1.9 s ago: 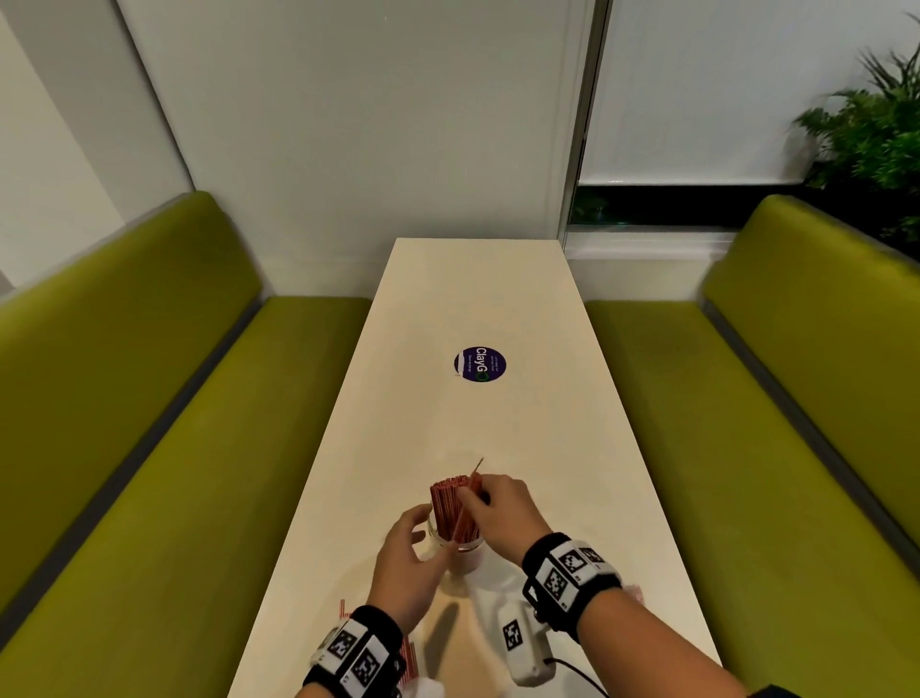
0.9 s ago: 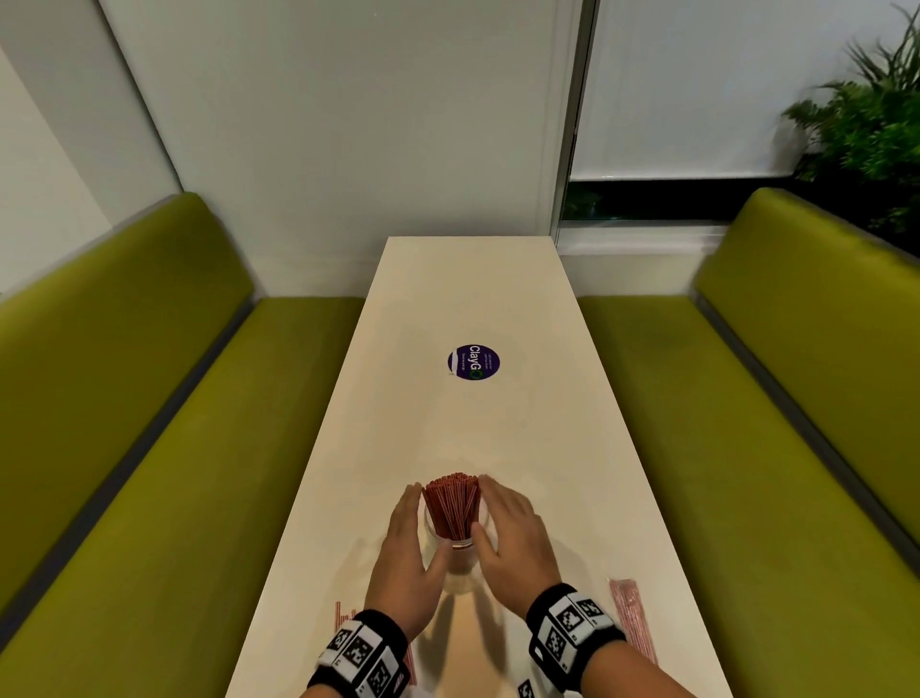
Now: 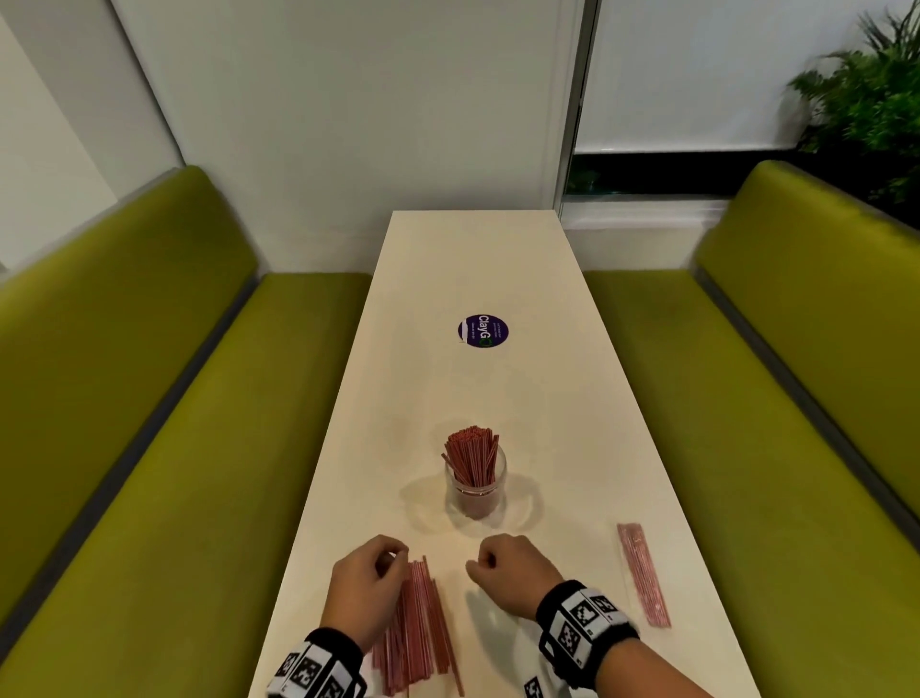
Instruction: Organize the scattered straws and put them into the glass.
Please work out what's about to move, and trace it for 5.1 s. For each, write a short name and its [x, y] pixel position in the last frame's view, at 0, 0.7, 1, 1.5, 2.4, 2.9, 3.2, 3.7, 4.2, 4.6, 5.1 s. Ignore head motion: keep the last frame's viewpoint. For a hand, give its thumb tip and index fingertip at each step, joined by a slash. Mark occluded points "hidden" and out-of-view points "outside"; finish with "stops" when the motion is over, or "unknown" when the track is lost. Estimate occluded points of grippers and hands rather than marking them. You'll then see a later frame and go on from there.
bunch of red straws: [427, 622] [427, 622] [421, 617] [427, 613] [421, 546] [404, 532] [406, 556] [400, 572] [364, 616] [354, 623] [391, 605]
left hand: [403, 558]/[410, 560] [402, 625]/[404, 592] [399, 624]/[403, 590] [380, 599]/[384, 584] [376, 515]/[392, 516] [402, 517]/[418, 512] [397, 536]/[396, 518] [400, 561]/[421, 561] [345, 598]/[368, 599] [338, 604]/[364, 615] [366, 583]/[398, 601]
right hand: [469, 570]/[485, 584] [419, 607]/[426, 601] [421, 604]/[422, 606] [419, 610]/[429, 624] [431, 533]/[421, 547] [424, 546]/[429, 552] [416, 567]/[417, 574] [408, 566]/[404, 592] [426, 586]/[441, 606] [417, 607]/[416, 611] [397, 583]/[404, 601]

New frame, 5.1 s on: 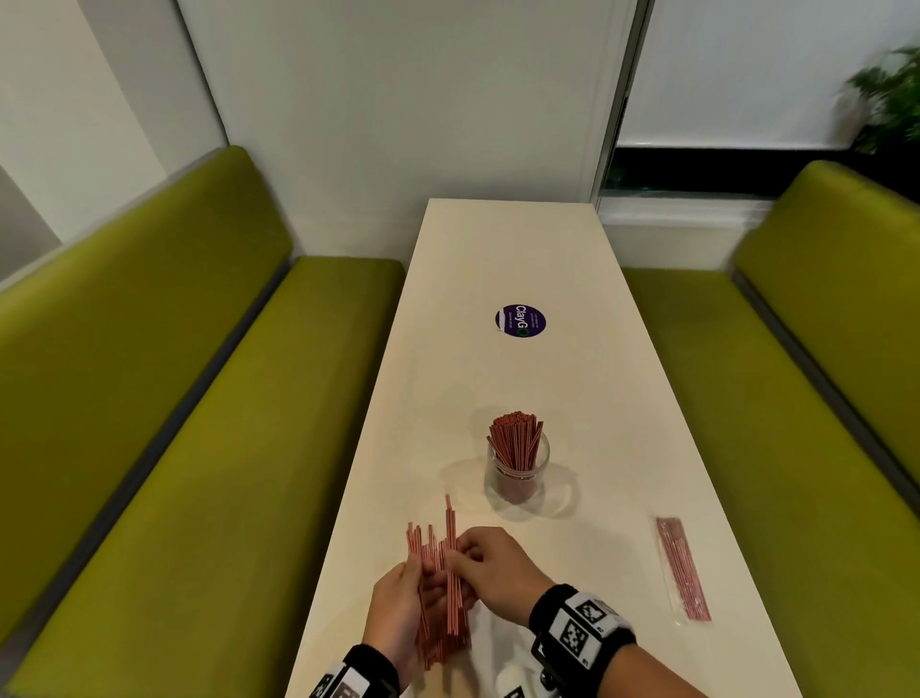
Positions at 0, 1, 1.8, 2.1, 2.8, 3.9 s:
bunch of red straws: [431, 579] [521, 520] [540, 528] [535, 526] [559, 479] hidden
left hand: [417, 553]/[446, 572] [529, 508]/[549, 502] [531, 508]/[531, 519] [554, 528]/[543, 524] [523, 483]/[532, 489] [517, 448]/[501, 411]
right hand: [446, 555]/[455, 572] [528, 521]/[524, 548] [544, 524]/[558, 536] [549, 504]/[561, 535] [567, 463]/[565, 488] [540, 437]/[548, 400]

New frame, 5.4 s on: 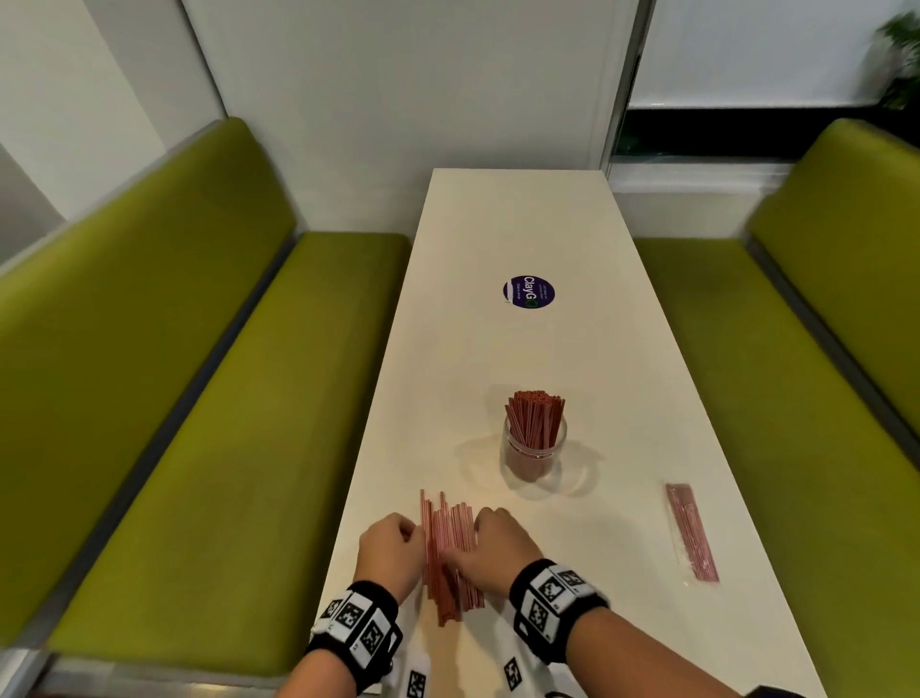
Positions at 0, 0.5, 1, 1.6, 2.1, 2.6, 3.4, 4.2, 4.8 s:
bunch of red straws: [457, 554] [437, 527] [430, 509] [458, 490] [463, 505] [535, 435] [550, 442] [544, 417] hidden
left hand: [417, 524]/[422, 534] [420, 544]/[426, 572] [412, 534]/[418, 555] [408, 508]/[421, 528] [457, 447]/[477, 448] [488, 437]/[533, 464] [576, 442]/[576, 451] [540, 431]/[537, 436] [441, 445]/[451, 456]
right hand: [443, 547]/[472, 533] [432, 543]/[451, 521] [443, 536]/[447, 514] [461, 505]/[457, 507] [443, 509]/[466, 528] [508, 422]/[520, 468] [541, 466]/[537, 447] [576, 469]/[582, 471] [539, 511]/[544, 510]

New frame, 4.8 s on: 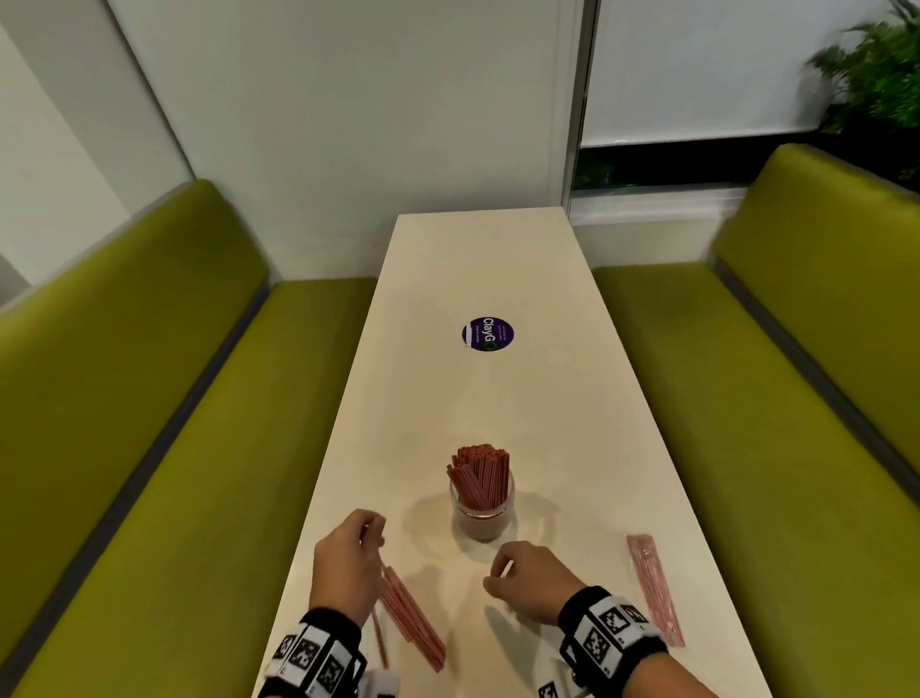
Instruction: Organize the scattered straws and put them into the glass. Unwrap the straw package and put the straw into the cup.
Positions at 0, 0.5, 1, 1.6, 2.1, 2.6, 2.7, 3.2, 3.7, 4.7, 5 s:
bunch of red straws: [413, 619] [348, 606] [335, 613] [299, 651] [346, 644] [445, 575] [455, 567] [504, 473] hidden hidden hidden
clear plastic straw wrapper: [655, 589] [655, 589] [655, 589] [655, 589] [655, 589] [655, 589] [655, 589] [655, 589] [655, 589] [569, 606] [495, 640]
pack's bundle of red straws: [655, 589] [655, 589] [655, 589] [655, 589] [655, 589] [655, 589] [655, 589] [655, 589] [655, 589] [569, 606] [498, 644]
left hand: [376, 516]/[386, 528] [355, 593]/[369, 654] [319, 592]/[337, 622] [301, 592]/[307, 605] [386, 603]/[377, 628] [451, 551]/[441, 563] [465, 545]/[455, 556] [502, 489]/[494, 471] [500, 485]/[485, 439] [515, 641]/[519, 661] [495, 620]/[508, 645]
right hand: [485, 581]/[493, 578] [388, 633]/[386, 605] [383, 617]/[388, 603] [328, 655]/[344, 667] [350, 652]/[375, 674] [456, 552]/[446, 559] [468, 539]/[458, 546] [549, 527]/[538, 536] [570, 550]/[567, 558] [562, 651]/[572, 628] [504, 634]/[523, 611]

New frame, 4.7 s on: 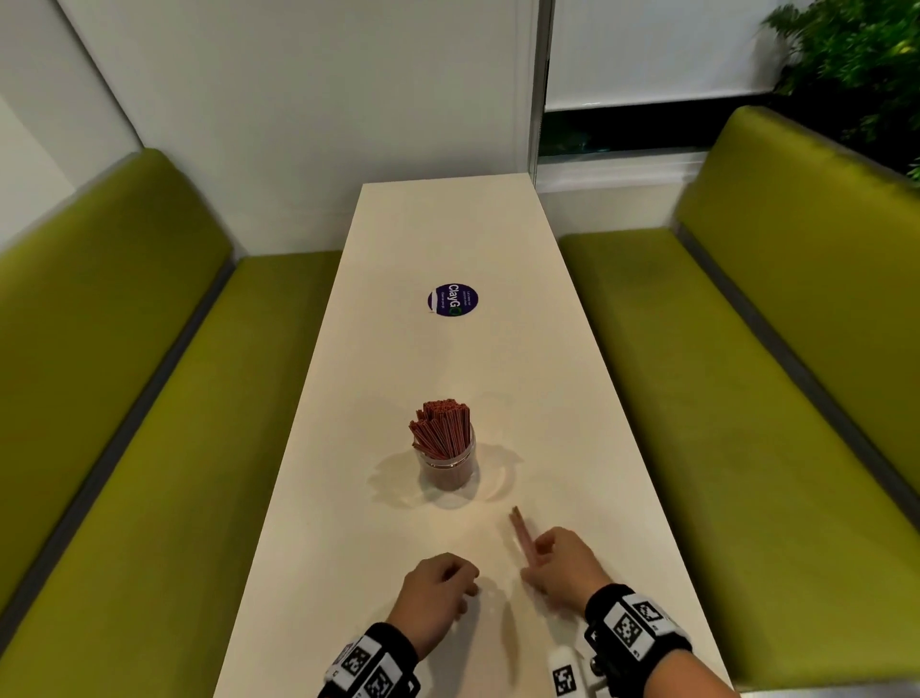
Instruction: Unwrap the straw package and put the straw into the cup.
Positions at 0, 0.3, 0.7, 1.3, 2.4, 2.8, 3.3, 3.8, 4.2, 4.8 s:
clear plastic straw wrapper: [526, 541] [454, 571] [444, 576] [425, 561] [426, 497] [407, 496] [432, 462] [529, 412] [561, 443] [584, 487]
pack's bundle of red straws: [526, 541] [457, 574] [445, 581] [426, 567] [422, 498] [405, 504] [418, 502] [442, 477] [452, 426] hidden
left hand: [474, 571]/[478, 588] [454, 553]/[466, 573] [442, 558]/[445, 585] [417, 553]/[425, 578] [394, 507]/[391, 497] [359, 500]/[388, 502] [405, 509]/[414, 506] [407, 475]/[410, 472] [443, 427]/[448, 430] [454, 438]/[450, 400]
right hand: [518, 578]/[528, 559] [461, 563]/[479, 543] [440, 548]/[439, 529] [437, 495]/[437, 509] [456, 482]/[459, 503] [434, 469]/[436, 480] [468, 430]/[463, 438] [593, 402]/[584, 406] [616, 427]/[608, 430] [598, 458]/[596, 468]

